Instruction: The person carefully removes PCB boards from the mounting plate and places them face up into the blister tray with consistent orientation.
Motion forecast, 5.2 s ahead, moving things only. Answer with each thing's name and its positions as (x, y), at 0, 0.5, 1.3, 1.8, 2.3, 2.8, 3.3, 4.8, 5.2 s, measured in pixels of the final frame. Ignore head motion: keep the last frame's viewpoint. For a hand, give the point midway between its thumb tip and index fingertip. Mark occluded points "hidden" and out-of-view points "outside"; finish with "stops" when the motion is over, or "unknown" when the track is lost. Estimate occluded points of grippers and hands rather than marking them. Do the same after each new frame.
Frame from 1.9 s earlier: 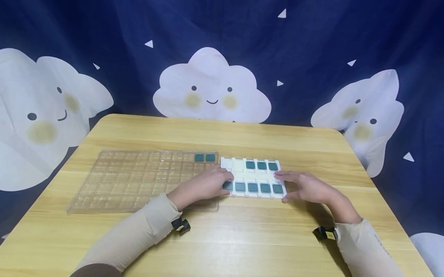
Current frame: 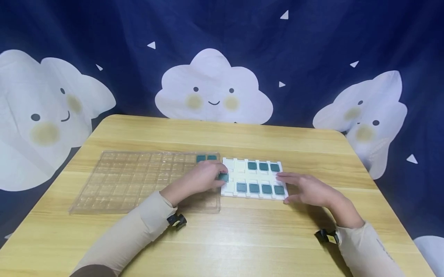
green square PCB board: (223, 177) (216, 169) (211, 165) stops
left hand: (225, 179) (219, 171) (211, 170) (212, 169) (213, 171) (213, 170) (225, 167) (246, 190) (243, 191)

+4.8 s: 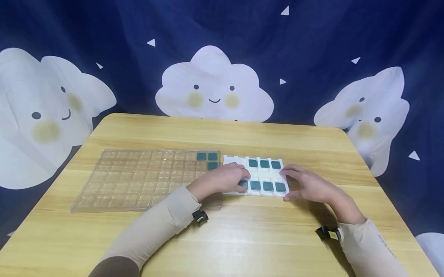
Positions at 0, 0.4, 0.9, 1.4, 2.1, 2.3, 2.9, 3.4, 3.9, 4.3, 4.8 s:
green square PCB board: (243, 185) (243, 185) (243, 185) (243, 185) (243, 182) (241, 179) (227, 172) (216, 171) (209, 167) (204, 165) (202, 164)
left hand: (247, 187) (243, 189) (244, 189) (244, 188) (244, 185) (242, 182) (228, 175) (218, 174) (210, 169) (206, 168) (204, 167)

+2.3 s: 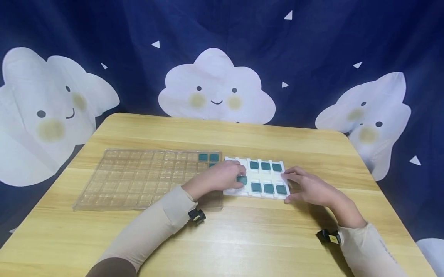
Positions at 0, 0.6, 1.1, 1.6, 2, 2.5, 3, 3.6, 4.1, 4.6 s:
green square PCB board: (241, 180) (227, 173) (217, 172) (210, 167) (205, 165) stops
left hand: (243, 183) (229, 176) (219, 175) (211, 170) (207, 169) (205, 168) (204, 167) (202, 172) (201, 170) (207, 167)

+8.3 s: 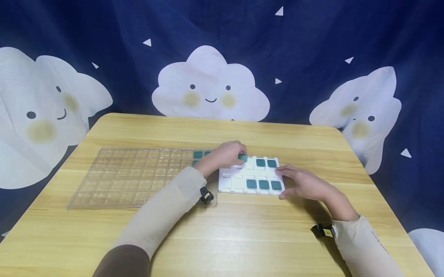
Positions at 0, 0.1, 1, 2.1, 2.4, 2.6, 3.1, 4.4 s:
green square PCB board: (242, 158) (241, 157) (228, 159) (211, 166) (209, 168) (208, 169) (209, 172) (208, 168)
left hand: (245, 159) (243, 159) (230, 159) (214, 168) (212, 170) (211, 171) (211, 176) (210, 171)

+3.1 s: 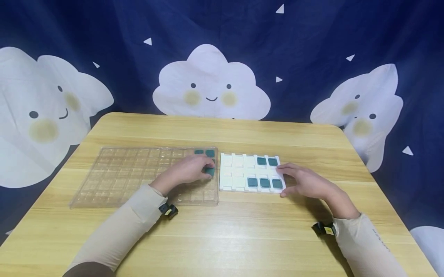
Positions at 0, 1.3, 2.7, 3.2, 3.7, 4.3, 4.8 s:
left hand: (212, 174) (210, 170) (213, 171) (226, 169) (238, 174) (246, 177) (251, 179)

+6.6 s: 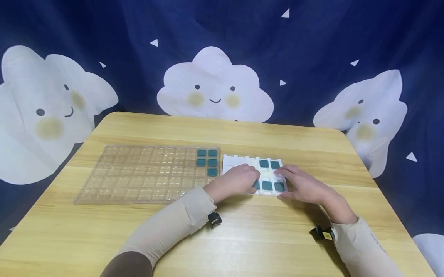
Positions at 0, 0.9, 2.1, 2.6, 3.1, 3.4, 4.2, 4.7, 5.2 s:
green square PCB board: (255, 185) (252, 182) (230, 176) (224, 175) (217, 172) (213, 171) (203, 169) stops
left hand: (255, 187) (253, 183) (231, 178) (225, 177) (219, 176) (216, 174) (204, 172) stops

